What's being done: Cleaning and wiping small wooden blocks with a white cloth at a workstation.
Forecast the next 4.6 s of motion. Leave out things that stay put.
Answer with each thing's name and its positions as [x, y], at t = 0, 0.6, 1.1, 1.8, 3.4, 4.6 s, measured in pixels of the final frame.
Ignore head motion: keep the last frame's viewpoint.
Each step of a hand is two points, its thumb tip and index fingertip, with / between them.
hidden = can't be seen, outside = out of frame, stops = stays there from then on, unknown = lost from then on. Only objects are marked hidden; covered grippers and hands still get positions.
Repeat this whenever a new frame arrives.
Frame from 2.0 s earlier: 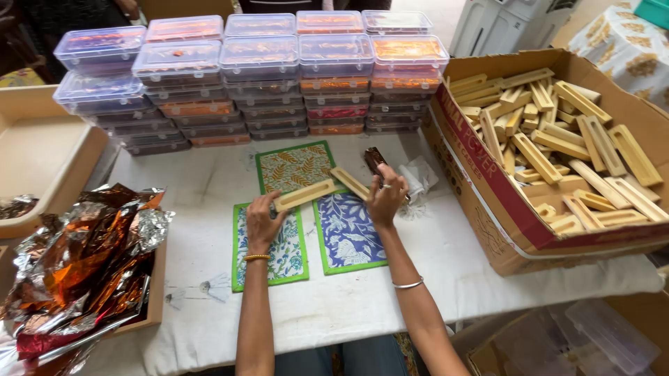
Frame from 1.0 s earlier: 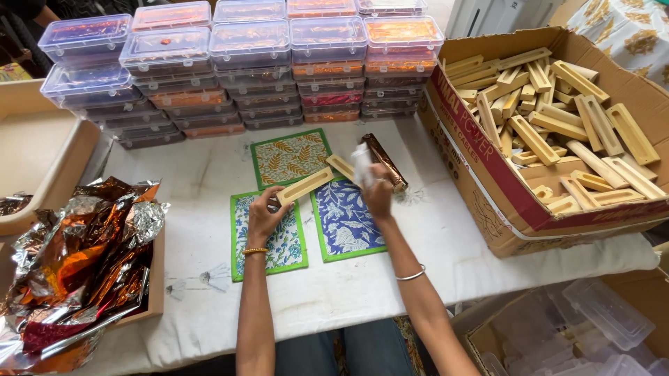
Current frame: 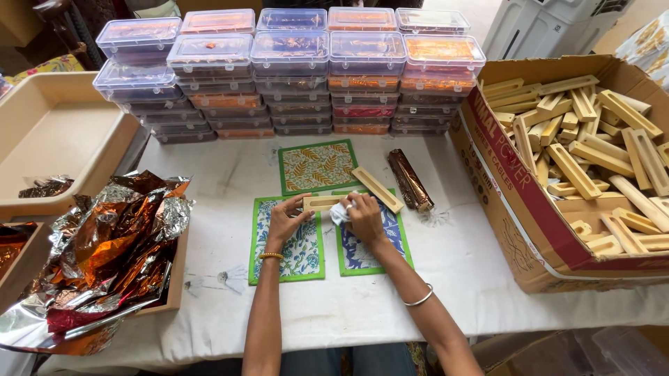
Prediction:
white cloth: [340, 212] [341, 204] [327, 214] [341, 204] [337, 205] [343, 205]
left hand: [313, 213]/[308, 192] [315, 219]/[315, 197] [313, 218]/[315, 197] [314, 219]/[315, 198] outside [318, 216]/[314, 198]
right hand: [339, 213]/[340, 200] [349, 203]/[342, 197] [333, 220]/[324, 210] [343, 205]/[338, 199] [350, 209]/[339, 197] [345, 205]/[342, 196]

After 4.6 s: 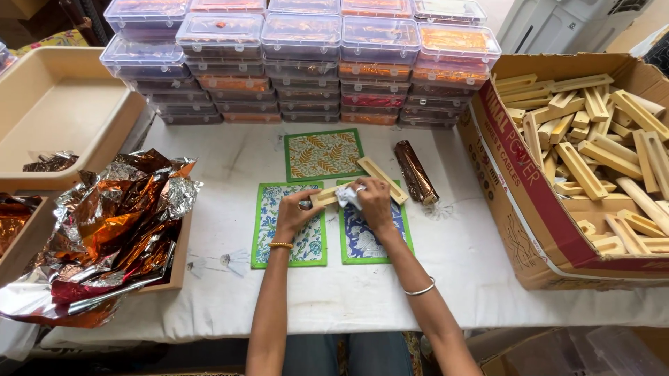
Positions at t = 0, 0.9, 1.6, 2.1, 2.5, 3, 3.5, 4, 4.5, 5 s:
slotted wooden block: [339, 193] [324, 199] [340, 194] [347, 199] [341, 194] [343, 194] [350, 198] [338, 195] [339, 195] [351, 200]
white cloth: [348, 196] [334, 195] [347, 189] [327, 196] [347, 186] [321, 198] [328, 208] [356, 191] [357, 189] [332, 206]
left hand: [323, 207]/[319, 189] [322, 208]/[316, 187] [322, 206]/[313, 180] [308, 186]/[322, 184] [319, 206]/[314, 177] [315, 207]/[303, 175] [321, 210]/[321, 198] [313, 201]/[305, 184] [311, 199]/[310, 187] [324, 207]/[320, 195]
right hand: [350, 197]/[348, 188] [336, 202]/[334, 183] [337, 203]/[359, 174] [330, 213]/[329, 189] [353, 199]/[358, 182] [330, 218]/[326, 203] [347, 211]/[331, 203] [372, 194]/[365, 182] [361, 199]/[363, 180] [340, 208]/[333, 197]

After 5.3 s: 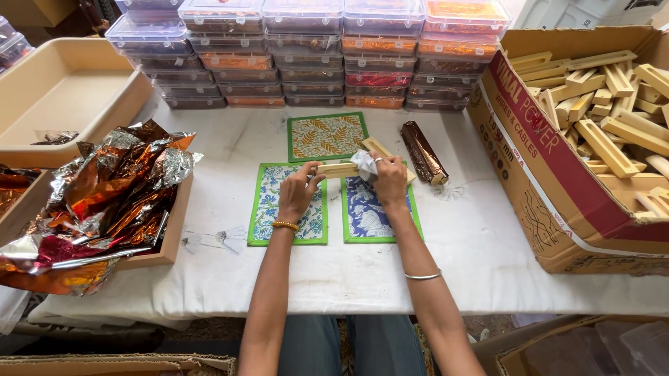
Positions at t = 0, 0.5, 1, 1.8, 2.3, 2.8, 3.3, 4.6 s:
white cloth: [364, 163] [332, 174] [346, 166] [334, 179] [341, 177] [338, 180] [335, 179] [372, 151]
right hand: [371, 173]/[369, 154] [343, 177]/[334, 162] [355, 168]/[355, 158] [341, 181]/[333, 169] [350, 178]/[344, 166] [343, 185]/[333, 170] [344, 185]/[339, 168] [371, 161]/[375, 152]

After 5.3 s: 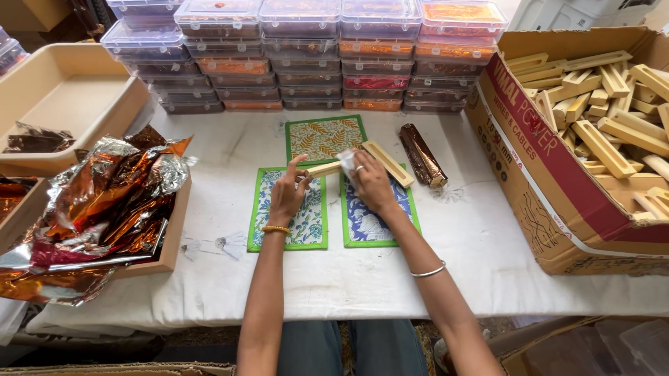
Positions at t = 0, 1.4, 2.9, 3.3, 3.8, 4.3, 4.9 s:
slotted wooden block: [334, 167] [347, 173] [341, 172] [342, 173] [339, 168] [343, 178] [315, 172]
white cloth: [348, 164] [322, 180] [326, 168] [329, 171] [342, 168] [324, 175] [329, 169]
left hand: [310, 179]/[304, 155] [321, 188]/[303, 147] [303, 165]/[310, 154] [304, 167]/[309, 153] [297, 166]/[312, 149] [294, 166]/[306, 152] [281, 162]/[283, 159]
right hand: [349, 173]/[350, 158] [330, 189]/[321, 173] [333, 184]/[333, 162] [338, 185]/[332, 165] [347, 174]/[351, 158] [335, 182]/[334, 163] [336, 182]/[333, 164]

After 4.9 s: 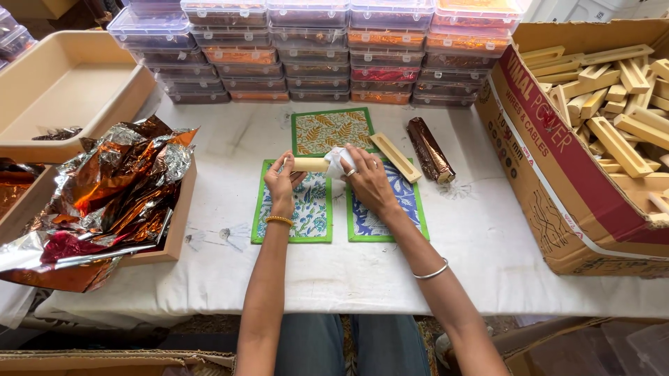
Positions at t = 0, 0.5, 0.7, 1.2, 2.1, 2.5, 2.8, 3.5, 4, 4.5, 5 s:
slotted wooden block: [323, 165] [325, 162] [324, 168] [341, 169] [352, 164] [344, 164] [326, 162] [310, 161] [310, 156] [333, 155] [345, 148]
white cloth: [338, 162] [352, 161] [350, 159] [371, 157] [378, 153] [378, 150] [367, 157] [338, 163] [339, 183] [347, 174] [356, 166]
left hand: [290, 154]/[291, 151] [304, 154]/[307, 149] [312, 158]/[318, 163] [327, 171]/[329, 166] [342, 179]/[338, 171] [334, 172]/[333, 165] [320, 162]/[287, 141] [309, 158]/[311, 156] [310, 159]/[307, 150] [328, 165]/[329, 152] [339, 168]/[338, 147]
right hand: [344, 175]/[342, 157] [350, 172]/[356, 147] [356, 160]/[350, 147] [372, 153]/[378, 144] [378, 149]/[369, 154] [378, 149]/[372, 149] [365, 158]/[361, 153] [342, 165]/[346, 152] [335, 183]/[331, 171] [346, 171]/[348, 160] [356, 162]/[356, 153]

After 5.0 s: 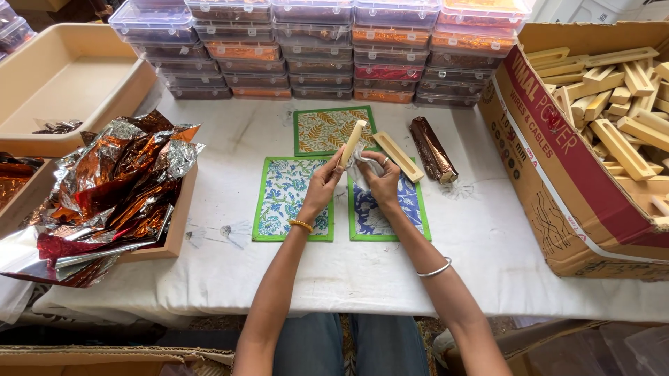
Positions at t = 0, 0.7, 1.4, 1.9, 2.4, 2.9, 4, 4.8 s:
slotted wooden block: [350, 147] [341, 144] [349, 155] [350, 153] [342, 169] [336, 169] [343, 165] [350, 174]
white cloth: [361, 165] [346, 188] [361, 170] [348, 180] [390, 153] [339, 158] [336, 154] [374, 144]
left hand: [344, 167]/[343, 146] [333, 163]/[333, 145] [351, 182]/[344, 153] [335, 166]/[339, 156] [332, 167]/[339, 163] [313, 161]/[332, 167] [327, 163]/[338, 168] [346, 178]/[351, 166]
right hand: [360, 161]/[360, 152] [343, 185]/[340, 175] [353, 170]/[358, 162] [348, 174]/[351, 165] [393, 149]/[403, 150] [346, 170]/[343, 160] [336, 173]/[332, 153] [378, 151]/[380, 138]

